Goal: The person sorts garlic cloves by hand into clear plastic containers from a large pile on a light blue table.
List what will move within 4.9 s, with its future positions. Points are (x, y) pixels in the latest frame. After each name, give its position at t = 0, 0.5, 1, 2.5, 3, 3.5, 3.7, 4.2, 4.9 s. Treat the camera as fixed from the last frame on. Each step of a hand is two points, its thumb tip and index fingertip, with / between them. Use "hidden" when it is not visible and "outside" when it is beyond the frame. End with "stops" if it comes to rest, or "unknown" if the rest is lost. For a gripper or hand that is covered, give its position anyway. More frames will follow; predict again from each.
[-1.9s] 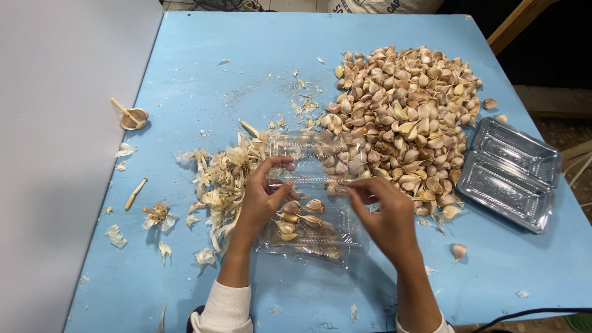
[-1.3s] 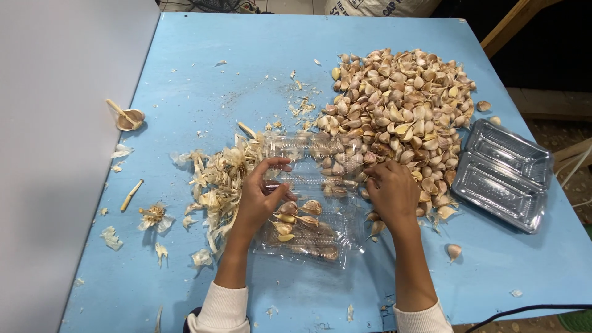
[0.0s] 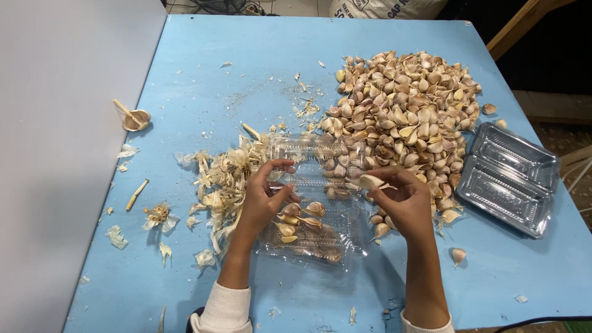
plump pale garlic clove: (371, 182) (318, 223) (334, 215) (305, 228) stops
slim yellowish garlic clove: hidden hidden hidden hidden hidden hidden hidden (373, 184) (305, 235)
right hand: (365, 192)/(369, 174) (323, 234)/(319, 215) (330, 224)/(325, 205) (312, 235)/(313, 225) (315, 234)/(315, 223) (389, 184)/(388, 178) (366, 204)/(369, 195) (369, 189)/(377, 181) (314, 239)/(312, 232)

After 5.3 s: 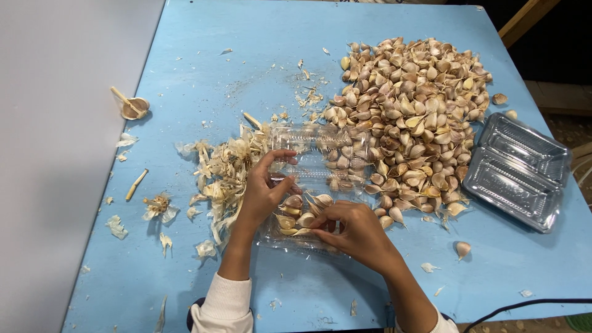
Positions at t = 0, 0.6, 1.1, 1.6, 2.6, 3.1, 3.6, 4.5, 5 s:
small tan garlic clove: hidden hidden hidden hidden hidden (378, 178) (347, 197) (337, 202) (337, 203)
right hand: (315, 231)/(314, 227) (400, 172)/(395, 166) (324, 211)/(325, 198) (326, 215)/(323, 199) (368, 197)/(371, 187) (375, 182)/(381, 169) (343, 201)/(352, 191) (338, 206)/(337, 195) (425, 162)/(421, 156)

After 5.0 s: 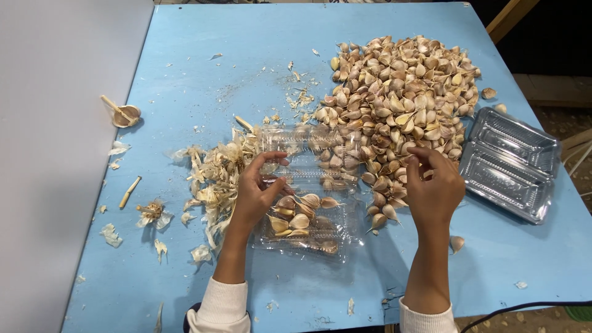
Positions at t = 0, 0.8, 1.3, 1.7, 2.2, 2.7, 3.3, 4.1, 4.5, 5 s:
right hand: (415, 158)/(411, 151) (366, 168)/(371, 154) (363, 169)/(369, 157) (364, 163)/(372, 153) (329, 217)/(323, 205) (330, 216)/(325, 210) (328, 211)/(328, 208) (378, 155)/(381, 139) (375, 149)/(385, 142) (333, 230)/(329, 211)

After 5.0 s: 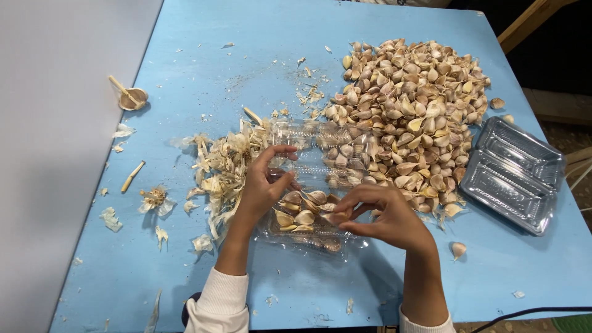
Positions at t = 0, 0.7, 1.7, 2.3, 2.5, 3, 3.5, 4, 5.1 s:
pinkish garlic clove: hidden hidden hidden hidden (379, 175) (333, 226) (333, 227) (327, 228) (327, 228)
right hand: (339, 230)/(336, 210) (332, 230)/(333, 215) (384, 186)/(384, 180) (365, 186)/(374, 178) (374, 179)/(386, 171) (333, 232)/(336, 223) (335, 234)/(335, 225) (336, 233)/(334, 230) (402, 173)/(399, 167)

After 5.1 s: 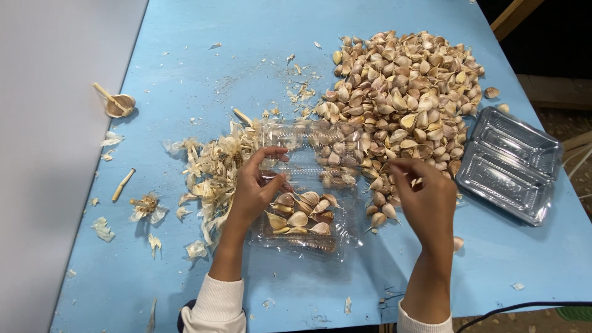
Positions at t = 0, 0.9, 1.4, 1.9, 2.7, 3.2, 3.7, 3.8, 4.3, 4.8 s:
cream garlic clove: hidden hidden (363, 166) (339, 198) stops
right hand: (396, 169)/(392, 163) (398, 148)/(403, 134) (354, 177)/(364, 160) (336, 204)/(343, 193) (387, 168)/(383, 163) (391, 149)/(387, 141) (374, 143)/(385, 132) (375, 143)/(386, 134) (379, 146)/(383, 135) (384, 143)/(386, 136)

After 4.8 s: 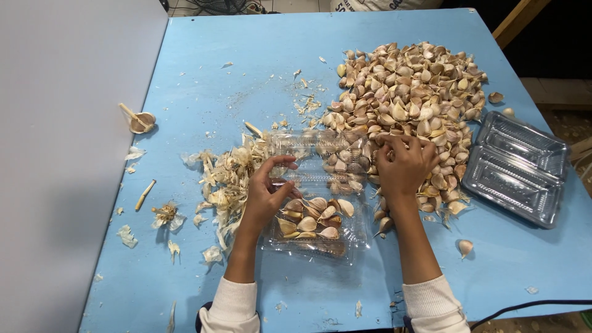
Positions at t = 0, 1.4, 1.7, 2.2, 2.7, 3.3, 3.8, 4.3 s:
small pale garlic clove: hidden hidden hidden hidden hidden hidden (365, 212) (350, 227)
right hand: (388, 149)/(389, 143) (347, 221)/(349, 214) (350, 222)/(353, 213) (353, 213)/(355, 206) (389, 218)/(396, 213) (387, 217)/(396, 210) (363, 220)/(361, 209) (353, 235)/(352, 224)

